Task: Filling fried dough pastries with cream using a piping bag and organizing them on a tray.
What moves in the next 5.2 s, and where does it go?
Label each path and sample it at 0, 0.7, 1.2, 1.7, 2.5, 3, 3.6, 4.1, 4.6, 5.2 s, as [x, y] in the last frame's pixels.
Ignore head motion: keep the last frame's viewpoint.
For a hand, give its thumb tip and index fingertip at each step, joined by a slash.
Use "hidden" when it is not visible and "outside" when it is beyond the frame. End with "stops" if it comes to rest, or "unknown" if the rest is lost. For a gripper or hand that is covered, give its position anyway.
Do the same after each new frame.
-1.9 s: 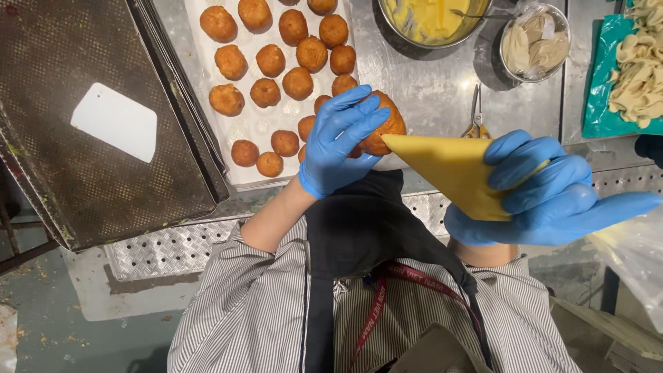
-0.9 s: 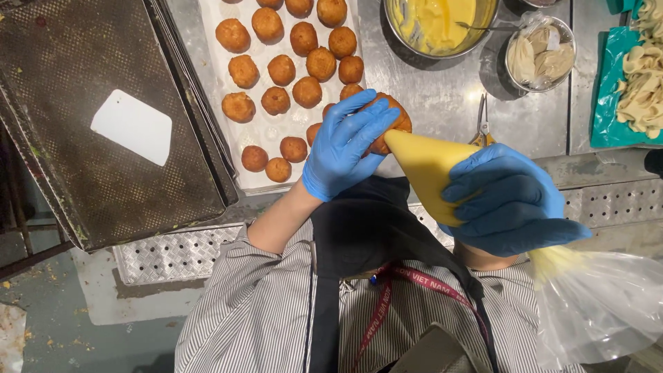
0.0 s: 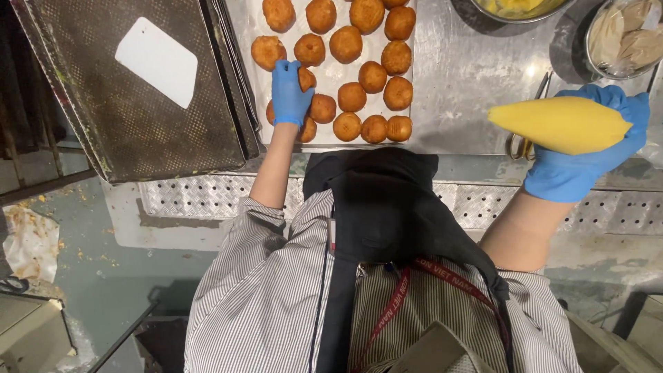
piping bag of yellow cream: [568, 124] [583, 101] [494, 105] [473, 158] [405, 129] [395, 115] [441, 104] [394, 108] [385, 108] [461, 108]
round fried dough pastry: [302, 80] [303, 51] stops
round fried dough pastry: [273, 112] [278, 109] [324, 69] [381, 128] [373, 47] [332, 15] [289, 49] [336, 65] [330, 73] [275, 73]
left hand: [310, 87]/[301, 64] [277, 123]/[281, 100] [338, 104]/[318, 53] [374, 124]/[370, 97] [358, 93]/[360, 77] [353, 76]/[345, 49] [300, 70]/[282, 43] [343, 89]/[327, 67] [338, 92]/[317, 67] [290, 105]/[288, 78]
right hand: [645, 100]/[618, 132] [583, 96]/[580, 85] [554, 77]/[547, 82] [629, 162]/[533, 195] [400, 151]/[412, 161] [397, 132]/[421, 156] [483, 92]/[483, 89] [480, 122]/[420, 136] [472, 105]/[418, 127] [502, 103]/[497, 100]

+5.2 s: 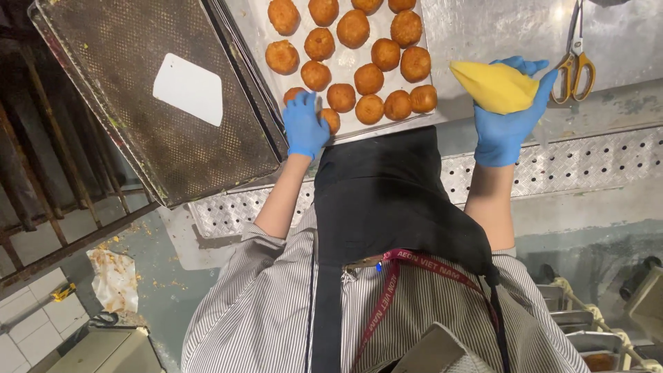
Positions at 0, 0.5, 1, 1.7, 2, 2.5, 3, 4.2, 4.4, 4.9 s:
piping bag of yellow cream: [498, 86] [533, 110] [525, 161] [488, 174] [483, 169] [487, 151] [495, 128] [514, 106] [518, 137] [474, 161]
round fried dough pastry: [327, 121] [375, 106] [413, 104] [432, 114] [428, 112] [415, 106] [336, 106] [332, 124] stops
round fried dough pastry: [341, 97] [341, 97] [341, 97] [341, 97] [341, 97] [341, 97] [341, 97] [384, 83] [402, 96] [412, 108]
left hand: [320, 119]/[313, 95] [382, 125]/[372, 87] [418, 124]/[407, 88] [424, 131]/[434, 116] [420, 129]/[431, 112] [416, 123]/[408, 90] [343, 115]/[328, 88] [386, 108]/[374, 60] [406, 117]/[400, 82] [414, 131]/[422, 106]
right hand: [548, 70]/[541, 69] [607, 92]/[590, 105] outside/[586, 200] [478, 196]/[515, 224] [481, 191]/[510, 218] [473, 186]/[541, 178] [577, 89]/[549, 125] [565, 91]/[568, 91] [620, 124]/[575, 148] [498, 173]/[500, 199]

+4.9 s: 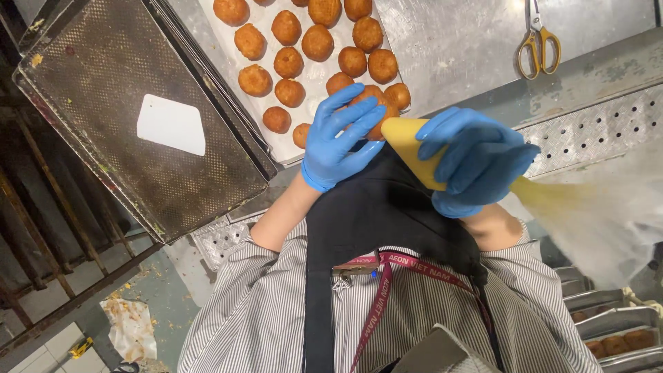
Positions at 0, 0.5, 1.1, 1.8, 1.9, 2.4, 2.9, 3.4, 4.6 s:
piping bag of yellow cream: [427, 152] [422, 152] [473, 118] [492, 121] [491, 117] [494, 102] [475, 116] [486, 145] [426, 160]
round fried dough pastry: [372, 112] [371, 113] [323, 97] [309, 115] stops
round fried dough pastry: [340, 86] [340, 86] [340, 86] [340, 86] [340, 86] [343, 83] [339, 80] [372, 106] [386, 113]
left hand: [381, 133]/[380, 108] [389, 128]/[381, 108] [337, 107]/[319, 84] [328, 104]/[326, 90] [337, 93]/[339, 79] [333, 100]/[340, 81] [346, 111]/[323, 63] [383, 125]/[367, 98] [397, 136]/[381, 138]
right hand: [448, 160]/[459, 184] [426, 169]/[458, 199] [558, 76]/[525, 116] [579, 85]/[541, 124] [568, 79]/[544, 118] [561, 82]/[537, 78] [552, 75]/[529, 112] [634, 130]/[547, 177] [424, 173]/[443, 180]

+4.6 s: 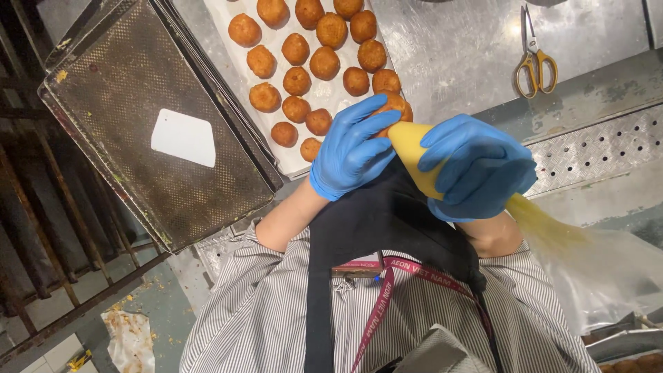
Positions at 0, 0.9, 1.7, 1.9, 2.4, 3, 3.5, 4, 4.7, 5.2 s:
piping bag of yellow cream: [427, 161] [431, 153] [509, 99] [496, 101] [513, 92] [508, 114] [479, 167] [470, 172] [427, 158] [432, 156]
round fried dough pastry: [388, 114] [385, 114] [341, 91] [339, 97] stops
round fried dough pastry: [351, 128] [351, 128] [351, 128] [351, 128] [356, 118] [352, 119] [370, 111] [374, 108] [384, 120] [382, 115]
left hand: [399, 141]/[383, 141] [395, 135]/[369, 127] [345, 97]/[344, 79] [357, 136]/[356, 117] [362, 131]/[355, 101] [380, 129]/[347, 100] [380, 124]/[375, 113] [381, 121]/[374, 115] [391, 131]/[388, 129] [384, 122]/[376, 125]
right hand: [425, 174]/[443, 180] [508, 154]/[472, 171] [534, 81]/[540, 81] [524, 87]/[534, 80] [564, 64]/[553, 65] [568, 75]/[556, 110] [574, 184]/[643, 148] [625, 180]/[529, 211] [419, 191]/[449, 175] [428, 175]/[456, 163]

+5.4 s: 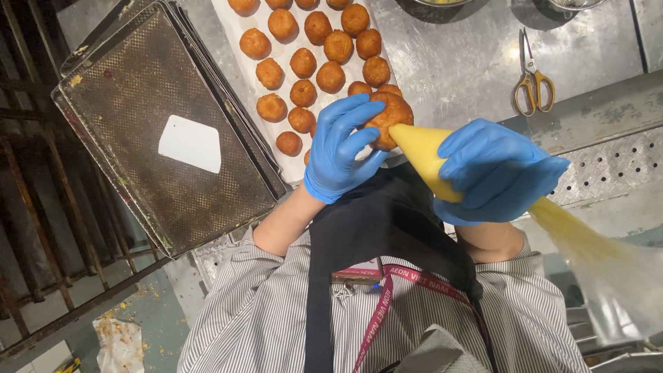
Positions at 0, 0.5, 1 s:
piping bag of yellow cream: [439, 162] [485, 103] [507, 113]
round fried dough pastry: [386, 120] [358, 126] hidden
left hand: [387, 136]/[371, 132] [362, 135]/[354, 112] [385, 143]/[379, 114]
right hand: [445, 171]/[476, 176] [525, 87]/[530, 93] [558, 95]/[547, 93]

